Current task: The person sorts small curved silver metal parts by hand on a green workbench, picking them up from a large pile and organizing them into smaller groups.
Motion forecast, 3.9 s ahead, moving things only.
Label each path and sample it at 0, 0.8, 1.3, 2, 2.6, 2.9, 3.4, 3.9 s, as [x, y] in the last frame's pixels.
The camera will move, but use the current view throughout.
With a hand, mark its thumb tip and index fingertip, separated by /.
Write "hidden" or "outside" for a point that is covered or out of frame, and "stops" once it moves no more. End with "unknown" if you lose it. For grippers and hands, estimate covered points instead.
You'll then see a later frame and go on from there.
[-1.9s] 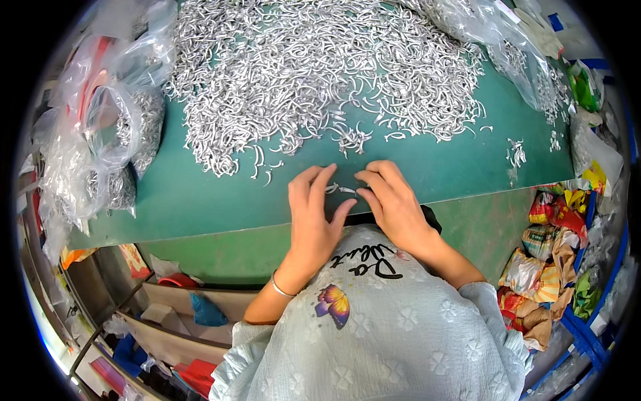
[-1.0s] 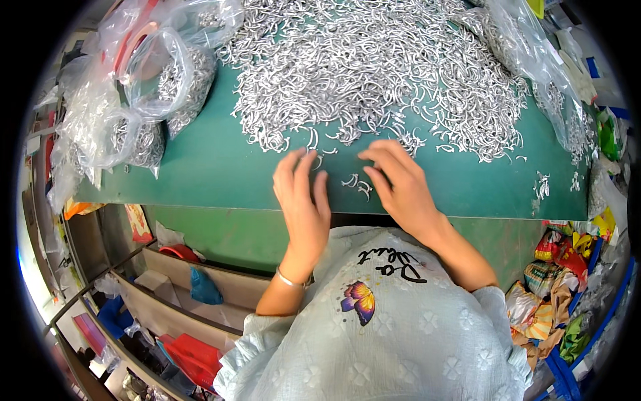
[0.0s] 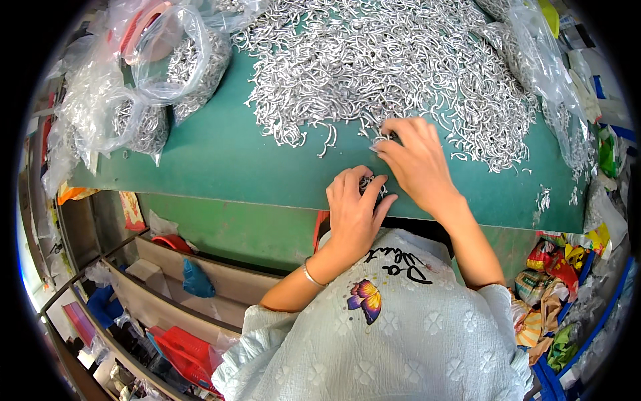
small bunch of curved silver parts: [372, 186] [334, 169] [342, 172] stops
left hand: [386, 198]/[382, 176] [346, 181]/[352, 165] [369, 196]/[375, 179] [379, 181]/[384, 162] [407, 162]/[414, 148] [399, 181]/[404, 174] [355, 209]/[358, 199] [365, 210]/[370, 203]
right hand: [385, 157]/[382, 147] [439, 163]/[448, 151] [392, 190]/[395, 168] [433, 151]/[441, 145] [455, 165]/[460, 159] [438, 177]/[443, 170] [371, 182]/[373, 173] [391, 173]/[399, 164]

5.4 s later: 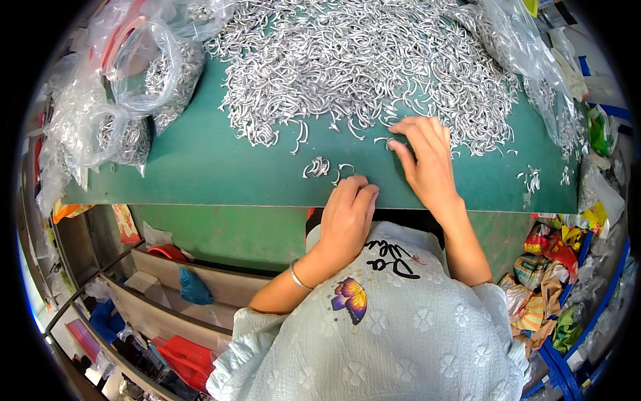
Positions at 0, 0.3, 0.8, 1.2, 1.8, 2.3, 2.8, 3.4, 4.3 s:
left hand: [373, 197]/[374, 189] [376, 196]/[378, 185] [381, 197]/[384, 185] [384, 195]/[396, 177] [384, 206]/[393, 195] [385, 203]/[388, 195] [382, 203]/[388, 193] [390, 196]/[401, 181] [386, 180]/[392, 166]
right hand: [393, 143]/[395, 133] [389, 147]/[390, 139] [396, 172]/[397, 157] [414, 139]/[416, 131] [375, 158]/[376, 149] [353, 167]/[358, 160] [377, 157]/[379, 148] [448, 167]/[456, 156] [439, 175]/[444, 171]

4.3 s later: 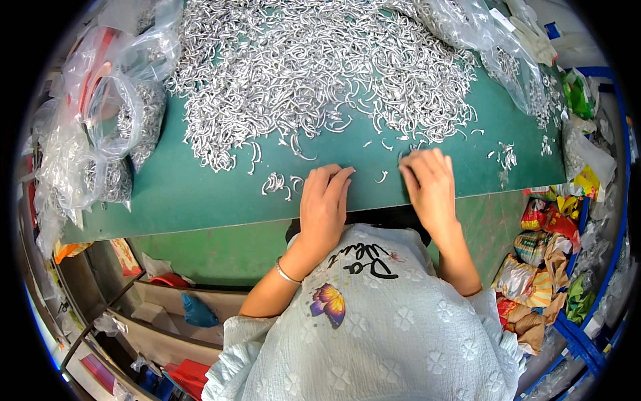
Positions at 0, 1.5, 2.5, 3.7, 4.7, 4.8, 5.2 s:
left hand: [347, 183]/[349, 169] [308, 205]/[313, 191] [353, 164]/[355, 140] [367, 175]/[374, 159] [374, 163]/[385, 148] [372, 163]/[383, 148] [389, 157]/[403, 136]
right hand: [401, 169]/[405, 164] [378, 190]/[381, 179] [404, 185]/[407, 179] [395, 167]/[400, 164] [424, 154]/[442, 132] [424, 159]/[436, 144] [453, 154]/[465, 138]

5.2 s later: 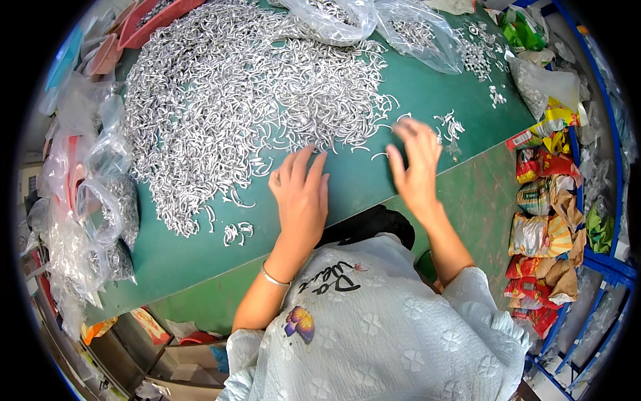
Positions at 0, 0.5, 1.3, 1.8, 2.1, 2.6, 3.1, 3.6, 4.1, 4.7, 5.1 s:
handful of curved silver parts: hidden hidden hidden hidden hidden hidden hidden hidden [373, 120] [345, 144] [332, 153]
left hand: [323, 177]/[326, 154] [322, 171]/[325, 152] [347, 188]/[352, 164] [335, 186]/[343, 163] [349, 190]/[362, 171] [359, 186]/[374, 161] [307, 165]/[316, 133] [279, 131]/[275, 105] [320, 156]/[325, 131] [329, 164]/[330, 129] [320, 159]/[322, 141]
right hand: [389, 148]/[394, 129] [365, 174]/[372, 144] [378, 133]/[382, 132] [392, 160]/[396, 156] [417, 138]/[432, 123] [407, 121]/[420, 100] [322, 177]/[332, 129] [326, 136]/[322, 107] [357, 143]/[354, 118] [349, 157]/[337, 127] [336, 157]/[329, 139]

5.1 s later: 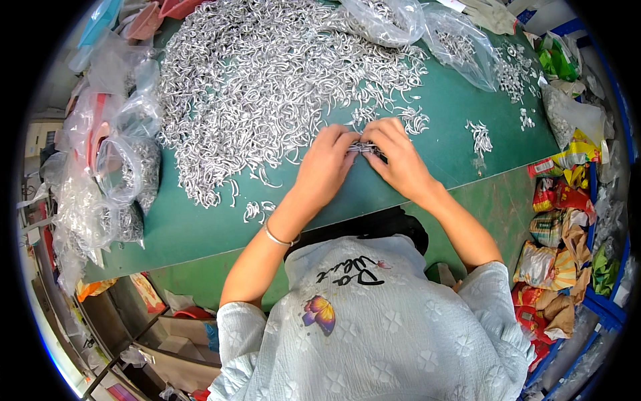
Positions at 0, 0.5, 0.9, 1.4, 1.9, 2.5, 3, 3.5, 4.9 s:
handful of curved silver parts: [365, 148] [412, 100] [413, 120] [399, 103] hidden hidden hidden hidden hidden
few curved silver parts: hidden hidden hidden hidden hidden [358, 162] [355, 172] [352, 181] [361, 181]
left hand: [352, 153]/[357, 135] [322, 107]/[325, 89] [365, 168]/[373, 141] [331, 141]/[337, 132] [301, 137]/[306, 116] [349, 180]/[357, 162] [389, 205]/[409, 186] [343, 200]/[355, 183] [357, 197]/[368, 185]
right hand: [368, 153]/[364, 134] [416, 86]/[404, 79] [401, 151]/[406, 109] [404, 102]/[402, 91] [428, 143]/[428, 134] [413, 171]/[421, 169] [454, 143]/[460, 143] [396, 154]/[399, 143] [439, 157]/[443, 153]

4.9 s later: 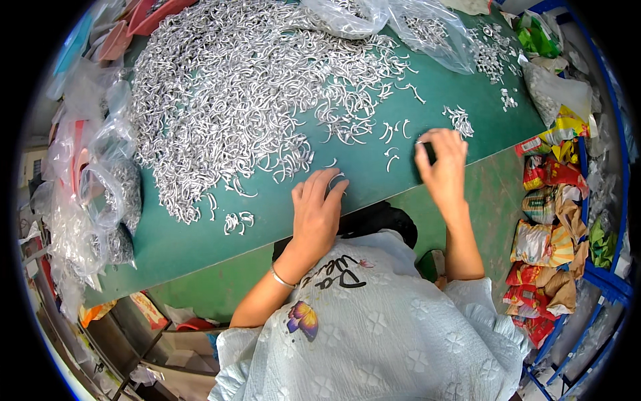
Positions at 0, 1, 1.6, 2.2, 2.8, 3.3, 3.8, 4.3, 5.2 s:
few curved silver parts: [338, 180] [333, 181] [318, 200] [316, 195] [320, 190] [322, 189] [322, 190] [325, 194] [314, 197]
left hand: [335, 197]/[345, 183] [330, 207]/[336, 193] [320, 208]/[317, 189] [314, 202]/[312, 187] [323, 207]/[323, 197] [322, 203]/[318, 191] [327, 208]/[328, 195] [323, 204]/[323, 190] [307, 217]/[320, 195]
right hand: [418, 147]/[421, 142] [366, 161]/[368, 156] [339, 182]/[341, 176] [342, 187]/[342, 182] [351, 165]/[348, 154] [338, 194]/[333, 187] [331, 186]/[332, 180] [352, 153]/[358, 147] [315, 159]/[314, 153]

